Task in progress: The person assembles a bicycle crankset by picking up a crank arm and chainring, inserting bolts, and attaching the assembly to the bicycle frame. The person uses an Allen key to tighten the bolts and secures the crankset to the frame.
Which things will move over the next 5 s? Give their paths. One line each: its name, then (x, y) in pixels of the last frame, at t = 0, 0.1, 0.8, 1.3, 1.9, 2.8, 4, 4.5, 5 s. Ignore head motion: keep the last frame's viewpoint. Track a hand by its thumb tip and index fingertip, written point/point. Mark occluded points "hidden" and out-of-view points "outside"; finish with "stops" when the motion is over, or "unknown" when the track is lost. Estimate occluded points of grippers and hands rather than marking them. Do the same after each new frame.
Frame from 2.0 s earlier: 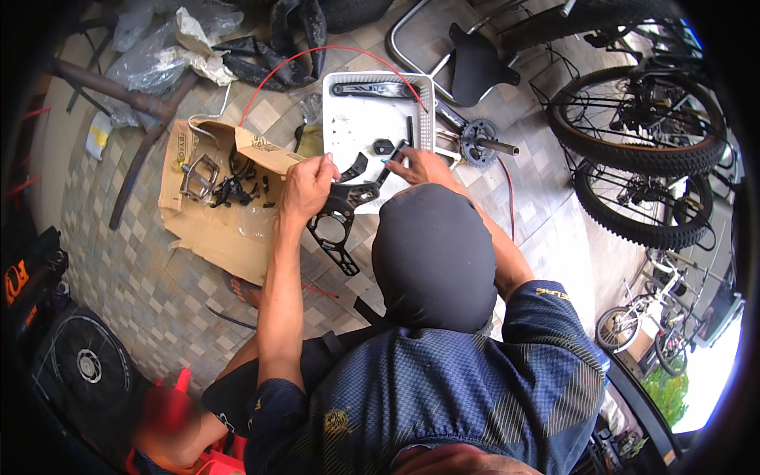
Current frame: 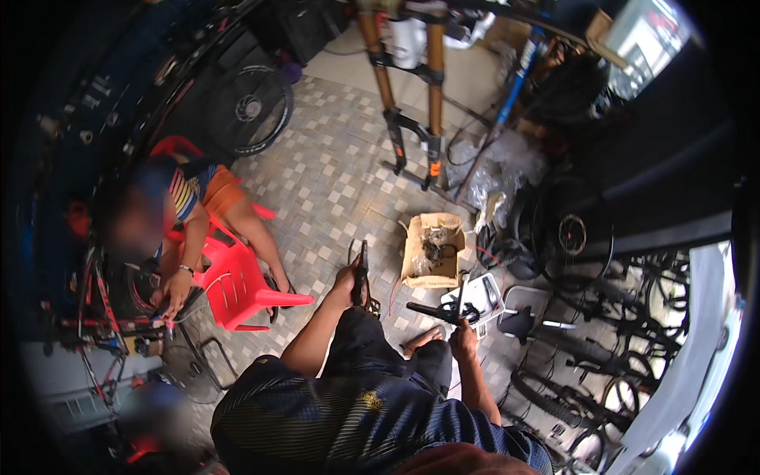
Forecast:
black chain guide with bash guard: (362, 279) (348, 274) (251, 228) (253, 142) (287, 51) (324, 16) (353, 4) (354, 6) outside
crank arm with chainring and spindle: (451, 312) (442, 304) (302, 177) (323, 108) (355, 68) (398, 2) (406, 2) stops
left hand: (360, 255)/(364, 272) (341, 251)/(349, 266) (243, 208)/(246, 208) (251, 129)/(254, 132) (294, 43)/(292, 45) (329, 10)/(329, 11) (361, 3)/(359, 3) (357, 5)/(357, 4) outside
right hand: (464, 319)/(460, 324) (451, 310)/(449, 315) (322, 185)/(319, 185) (337, 120)/(334, 123) (366, 84)/(361, 85) (401, 13)/(397, 14) (424, 2)/(425, 6) (430, 1)/(435, 3) outside

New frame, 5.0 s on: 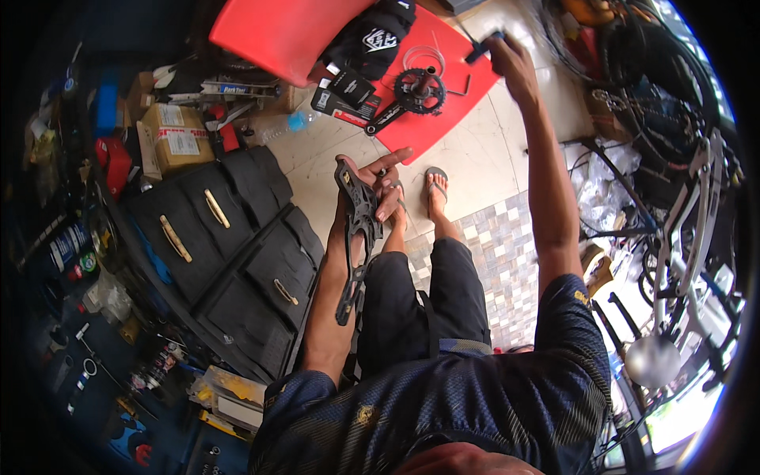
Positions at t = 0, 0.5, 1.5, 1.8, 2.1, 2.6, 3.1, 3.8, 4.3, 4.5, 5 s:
black chain guide with bash guard: (359, 226) (585, 293) (643, 291) (637, 250) (607, 205) (550, 208) stops
blue T-handle Allen key: (480, 49) (539, 259) (578, 280) (587, 257) (578, 226) (588, 235) stops
left hand: (337, 155)/(408, 155) (457, 169)/(489, 183) (584, 243)/(579, 247) (585, 205)/(582, 210) (571, 169)/(567, 172) (521, 181)/(516, 182) (527, 181)/(523, 176) (527, 180)/(526, 178) (532, 187)/(527, 185) (529, 186)/(526, 183) (524, 176)/(525, 169)
right hand: (489, 38)/(486, 47) (527, 245)/(516, 243) (548, 262)/(539, 265) (557, 241)/(550, 246) (552, 212)/(546, 216) (522, 219)/(516, 219) (527, 213)/(526, 211) (529, 223)/(529, 221) (530, 191)/(531, 191) (532, 188)/(534, 188) (521, 200)/(519, 200)

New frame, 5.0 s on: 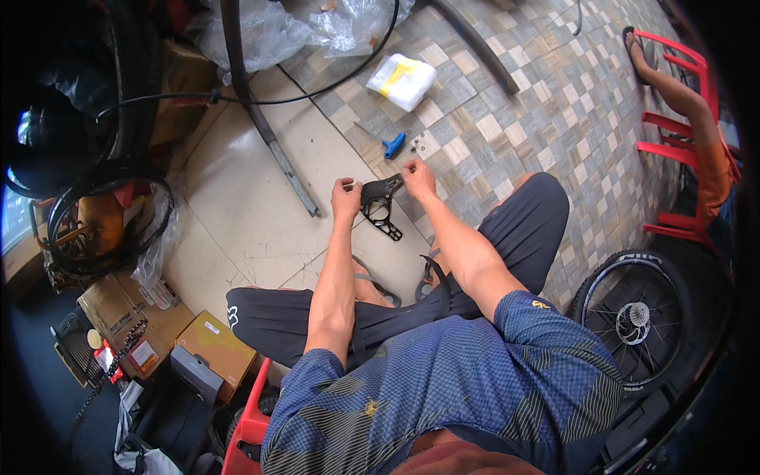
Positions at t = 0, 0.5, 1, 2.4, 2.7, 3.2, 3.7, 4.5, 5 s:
small silver mounting bolt: hidden (424, 169) (425, 168) (357, 141) (361, 147) (361, 150) (363, 158) (368, 137) (379, 132)
left hand: (360, 183)/(349, 178) (366, 202)/(349, 191) (367, 204)/(349, 193) (347, 148)/(350, 136) (353, 153)/(355, 141) (354, 157)/(353, 146) (349, 162)/(349, 154) (328, 164)/(334, 159) (310, 179)/(313, 172)
right hand: (403, 170)/(406, 165) (440, 155)/(440, 151) (420, 173)/(426, 162) (365, 147)/(362, 135) (370, 155)/(364, 141) (369, 160)/(362, 146) (362, 169)/(357, 154) (379, 142)/(376, 130) (371, 125)/(373, 122)

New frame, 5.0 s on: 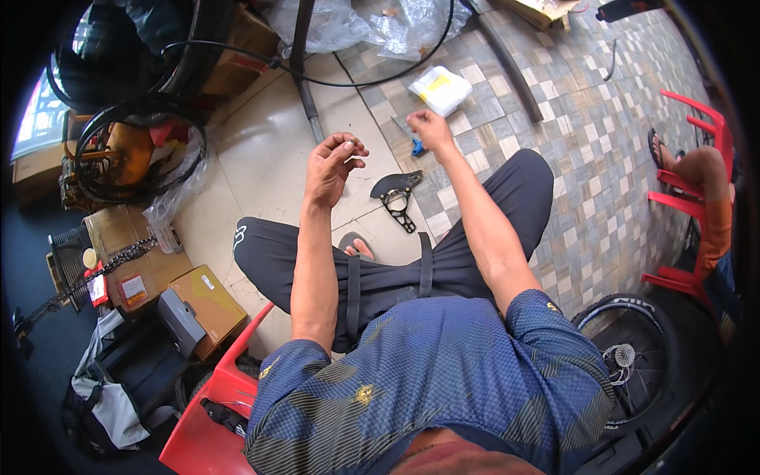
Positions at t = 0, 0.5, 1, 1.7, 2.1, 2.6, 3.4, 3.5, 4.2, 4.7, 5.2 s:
black chain guide with bash guard: (397, 194) (397, 194) (391, 190) (365, 165) (334, 160) (351, 108) (344, 132) (349, 144) (358, 145) (367, 143) (381, 144)
small silver mounting bolt: (412, 128) hidden hidden hidden hidden hidden (438, 107) (441, 96) (379, 99) (398, 91) hidden
left hand: (349, 144)/(353, 140) (342, 152)/(347, 148) (335, 148)/(340, 145) (372, 146)/(400, 149) (345, 139)/(379, 131) (290, 128)/(295, 123) (242, 141)/(247, 137) (240, 154)/(246, 147) (241, 150)/(251, 138) (247, 149)/(257, 136) (264, 151)/(266, 137)
right hand: (407, 119)/(409, 119) (419, 183)/(416, 175) (410, 179)/(419, 170) (435, 128)/(450, 148) (395, 118)/(393, 101) (378, 136)/(384, 125) (438, 101)/(424, 97) (432, 99)/(426, 92) (387, 97)/(389, 87) (401, 94)/(389, 79) (407, 88)/(402, 87)

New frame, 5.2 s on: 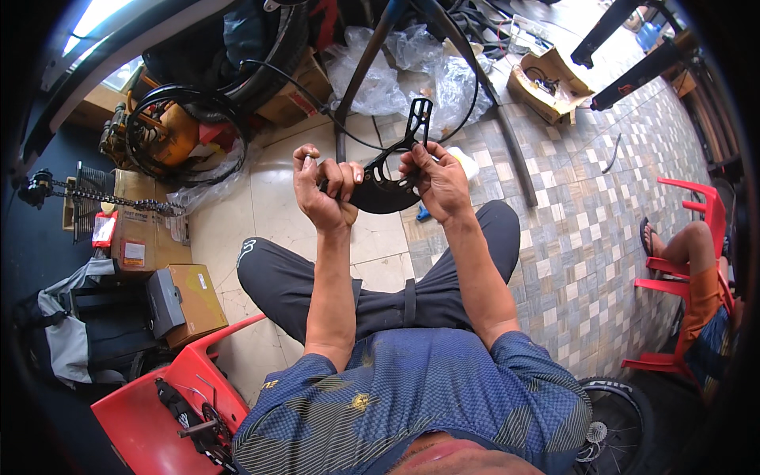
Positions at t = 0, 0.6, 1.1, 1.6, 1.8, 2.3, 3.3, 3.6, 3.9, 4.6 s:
black chain guide with bash guard: (389, 175) (395, 199) (398, 220) (398, 228) (398, 232) (401, 225) (384, 115) (312, 25) (306, 9) outside
left hand: (309, 162)/(315, 151) (366, 170)/(371, 162) (398, 204)/(407, 191) (402, 212)/(410, 201) (407, 213)/(415, 201) (408, 209)/(416, 196) (310, 152)/(323, 96) (300, 82)/(291, 46) (297, 36)/(294, 20) (302, 28)/(299, 9)
right hand: (418, 148)/(415, 147) (422, 194)/(424, 179) (417, 219)/(426, 200) (423, 224)/(431, 208) (424, 222)/(433, 208) (425, 219)/(431, 198) (413, 93)/(415, 78) outside outside outside

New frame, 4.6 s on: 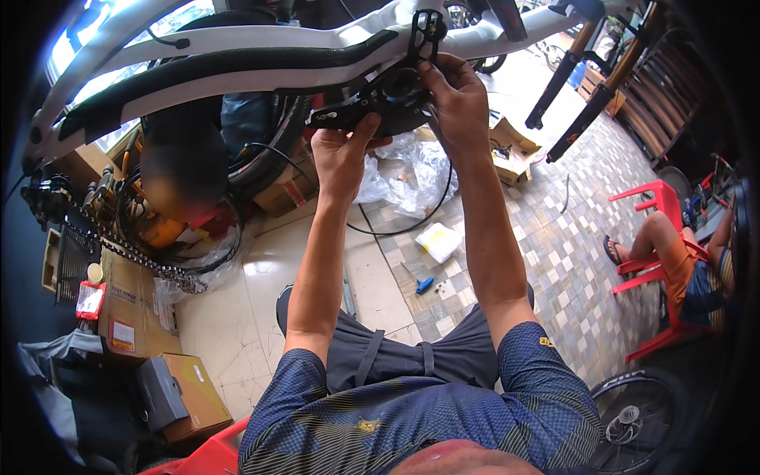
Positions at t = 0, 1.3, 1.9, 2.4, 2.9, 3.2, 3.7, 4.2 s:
right hand: (424, 64)/(426, 57) (423, 67)/(429, 58) (422, 72)/(429, 64) (424, 70)/(436, 66) (422, 68)/(438, 73) (423, 64)/(438, 77) (421, 72)/(435, 76) (429, 76)/(436, 63)

